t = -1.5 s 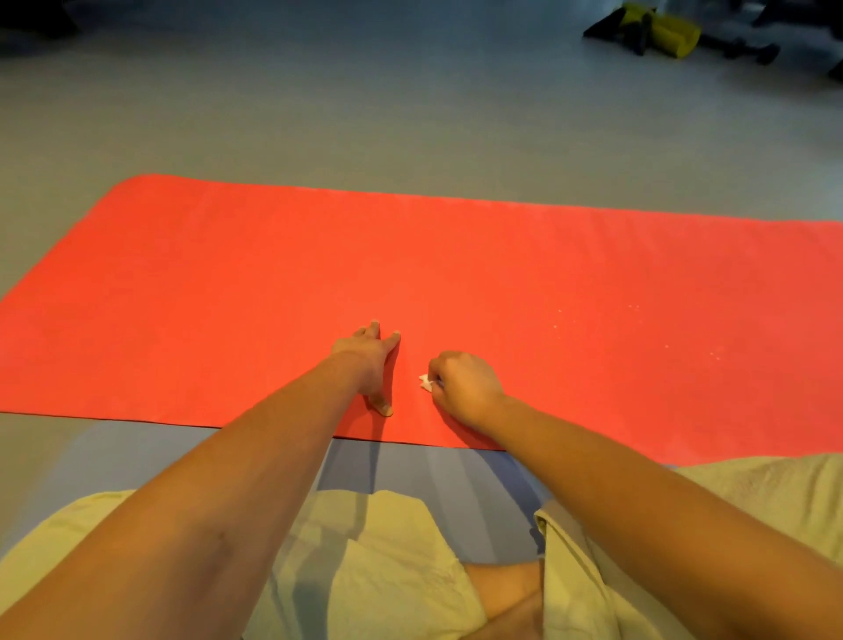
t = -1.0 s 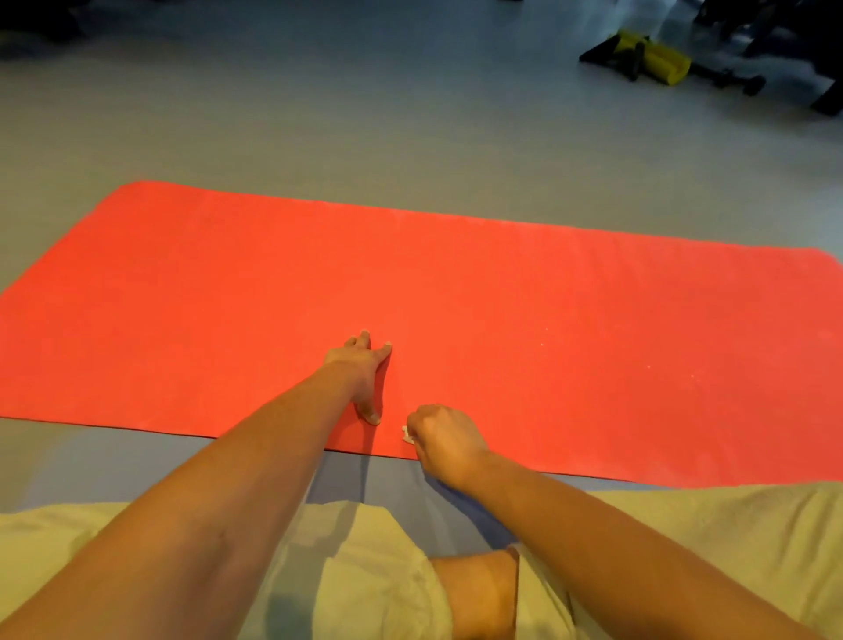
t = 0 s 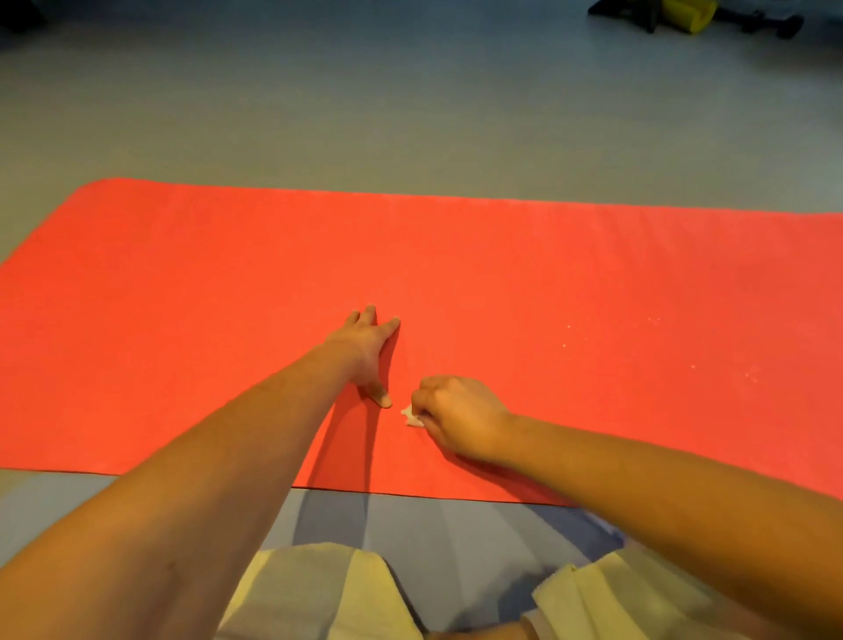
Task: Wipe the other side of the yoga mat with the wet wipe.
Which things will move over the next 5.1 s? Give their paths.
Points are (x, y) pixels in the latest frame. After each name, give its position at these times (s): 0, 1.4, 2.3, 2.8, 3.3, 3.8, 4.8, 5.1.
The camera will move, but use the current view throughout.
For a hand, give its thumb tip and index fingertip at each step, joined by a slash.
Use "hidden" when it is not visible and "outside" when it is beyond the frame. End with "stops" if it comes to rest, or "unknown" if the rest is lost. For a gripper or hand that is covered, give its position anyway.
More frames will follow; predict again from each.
crumpled white wet wipe: (412, 417) (425, 321) (436, 226) (437, 213) (441, 211) (449, 253) (447, 364) (448, 421)
left hand: (390, 410)/(394, 312) (425, 351)/(406, 292) (438, 294)/(416, 261) (438, 293)/(418, 258) (434, 291)/(417, 259) (421, 290)/(412, 266) (429, 398)/(425, 358) (426, 458)/(420, 390)
right hand: (421, 416)/(425, 417) (430, 320)/(435, 326) (437, 225)/(444, 224) (444, 212)/(448, 214) (450, 214)/(451, 215) (458, 254)/(456, 255) (447, 362)/(455, 362) (447, 417)/(462, 415)

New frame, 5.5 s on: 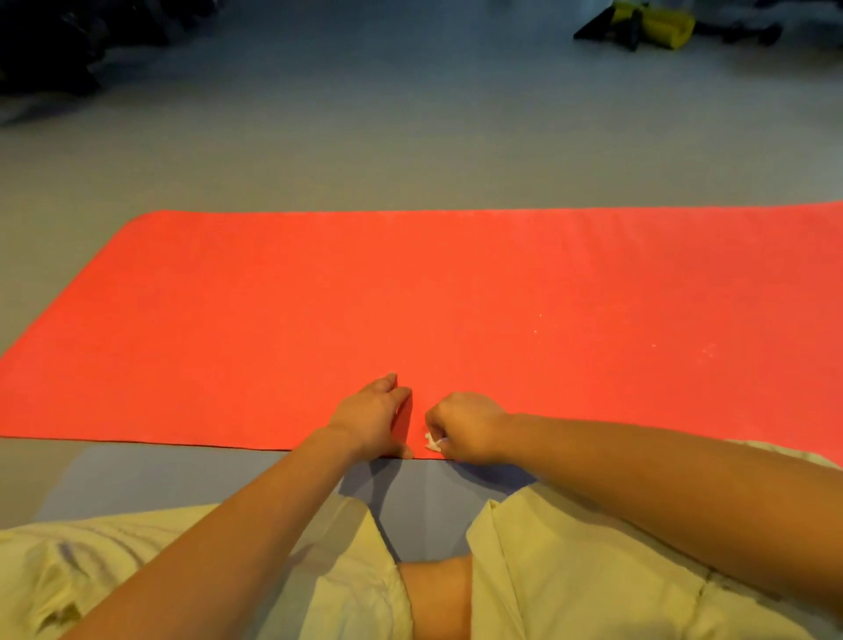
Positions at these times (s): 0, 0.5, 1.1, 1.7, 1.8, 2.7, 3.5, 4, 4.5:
crumpled white wet wipe: (433, 443) (440, 453) (446, 432) (445, 366) (450, 370) (443, 298) (451, 254) (456, 210) (457, 256)
left hand: (412, 457)/(409, 383) (418, 452)/(415, 403) (423, 405)/(421, 360) (427, 383)/(427, 335) (430, 364)/(430, 328) (431, 356)/(429, 312) (438, 299)/(433, 299) (440, 302)/(442, 287) (438, 302)/(437, 289)
right hand: (439, 436)/(442, 438) (456, 453)/(450, 451) (451, 425)/(456, 423) (447, 363)/(456, 362) (452, 369)/(460, 367) (451, 297)/(456, 299) (452, 252)/(461, 251) (467, 210)/(470, 210) (457, 256)/(470, 259)

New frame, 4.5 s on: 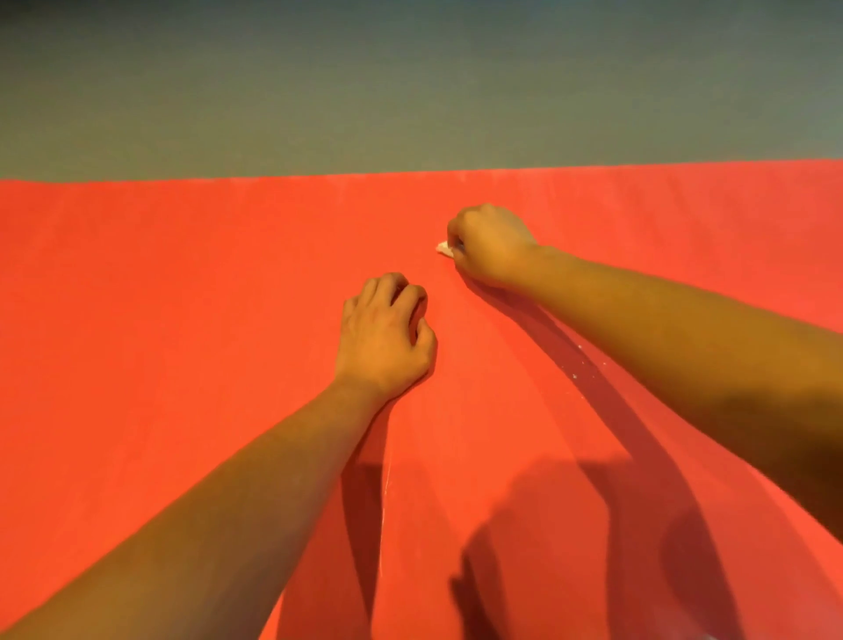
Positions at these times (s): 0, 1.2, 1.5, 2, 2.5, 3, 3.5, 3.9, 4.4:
red yoga mat: (498, 338) (498, 338) (498, 338) (509, 349) (484, 333) (341, 357) (348, 335) stops
crumpled white wet wipe: (445, 248) (466, 588) (475, 628) (416, 626) (359, 623) (304, 620) (348, 555) (341, 585) (330, 549)
left hand: (419, 327)/(418, 305) outside/(424, 513) outside/(420, 542) (413, 623)/(410, 571) (297, 545)/(336, 508) outside/(224, 555) (204, 620)/(218, 531) (325, 520)/(311, 408) (315, 457)/(313, 399)
right hand: (446, 249)/(465, 252) (463, 586)/(475, 558) (482, 612)/(480, 614) outside/(527, 627) (456, 593)/(437, 549) outside/(330, 602) (347, 560)/(356, 544) (349, 583)/(357, 579) (336, 555)/(360, 550)

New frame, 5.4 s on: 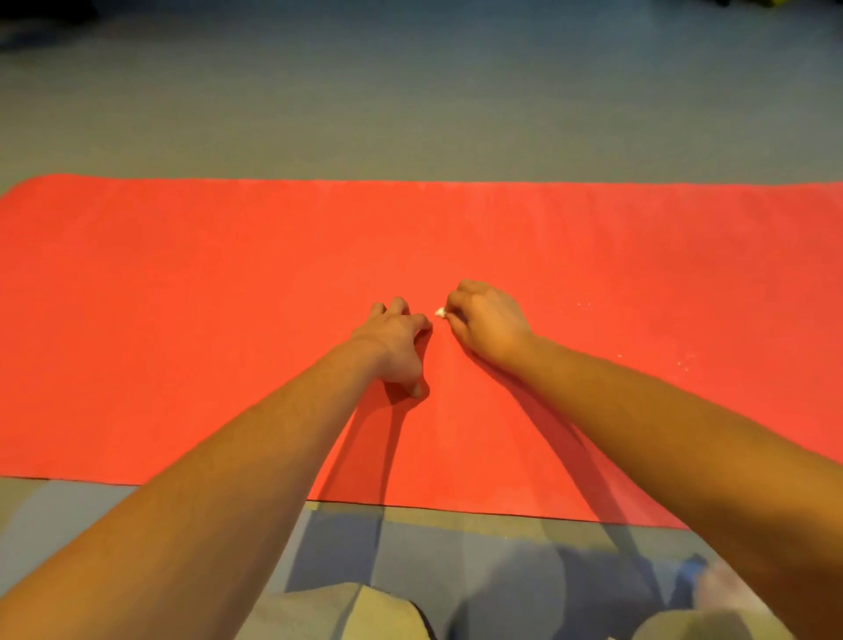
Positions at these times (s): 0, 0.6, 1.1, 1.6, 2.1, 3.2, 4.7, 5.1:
crumpled white wet wipe: (441, 313) (442, 252) (439, 260) (430, 267) (442, 268) (458, 189) (456, 308) (459, 288)
left hand: (422, 383)/(426, 331) (420, 315)/(419, 301) (423, 311)/(426, 288) (421, 309)/(422, 285) (434, 287)/(430, 273) (438, 286)/(437, 267) (430, 285)/(434, 276) (429, 284)/(435, 278)
right hand: (450, 316)/(454, 318) (450, 255)/(451, 257) (452, 262)/(449, 265) (442, 267)/(444, 271) (453, 272)/(453, 274) (466, 194)/(470, 191) (470, 314)/(474, 319) (468, 292)/(474, 298)

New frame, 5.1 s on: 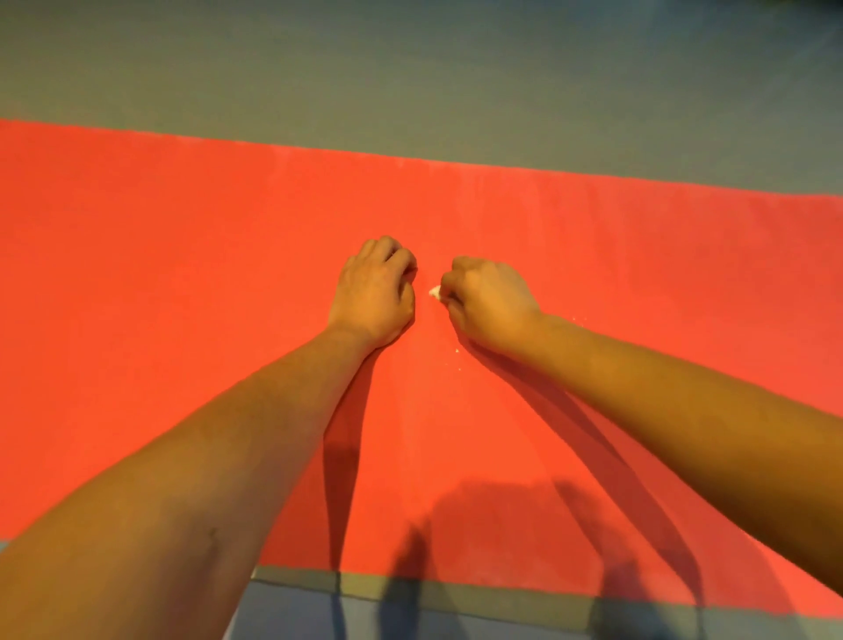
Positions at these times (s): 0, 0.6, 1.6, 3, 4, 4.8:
red yoga mat: (416, 321) (416, 321) (416, 321) (416, 321) (403, 326) (384, 328)
crumpled white wet wipe: (436, 292) (433, 310) (432, 413) (462, 509) (398, 556) (394, 464)
left hand: (401, 284)/(408, 276) (403, 287)/(409, 285) (413, 386)/(413, 368) (419, 588)/(404, 529) (327, 544)/(315, 531) (360, 521)/(378, 402)
right hand: (447, 298)/(453, 304) (447, 316)/(448, 320) (449, 416)/(446, 414) (476, 511)/(474, 497) (423, 558)/(413, 544) (402, 476)/(414, 477)

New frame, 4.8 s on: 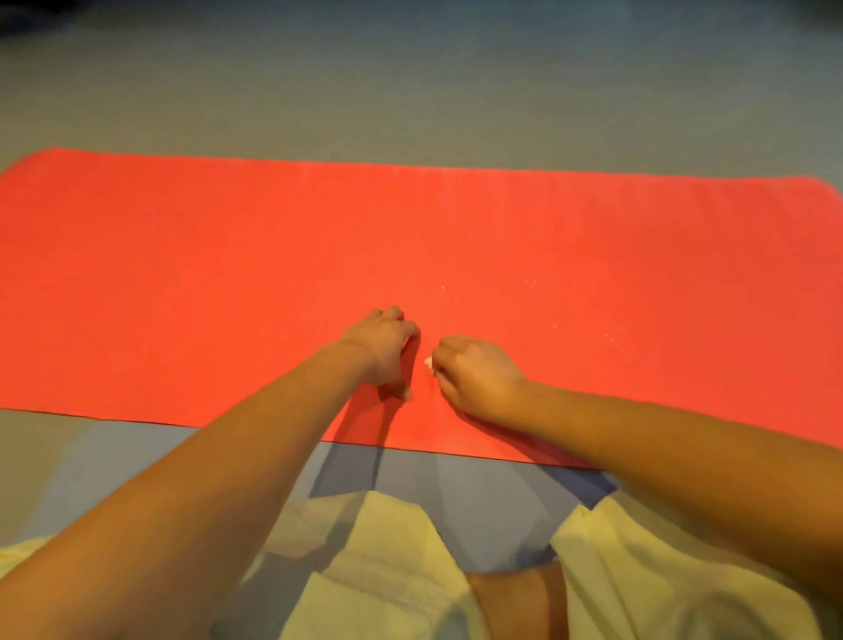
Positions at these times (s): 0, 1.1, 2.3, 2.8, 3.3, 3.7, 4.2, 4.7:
crumpled white wet wipe: (429, 363) (430, 285) (434, 303) (433, 290) (435, 285) (435, 268) stops
left hand: (409, 404)/(413, 332) (418, 378)/(401, 282) (416, 357)/(414, 275) (417, 356)/(417, 273) (422, 346)/(418, 281) (420, 342)/(416, 285) (420, 341)/(416, 285) (425, 280)/(418, 248)
right hand: (436, 368)/(444, 372) (441, 292)/(441, 293) (447, 311)/(443, 314) (448, 299)/(445, 299) (451, 296)/(446, 296) (452, 277)/(446, 278) stops

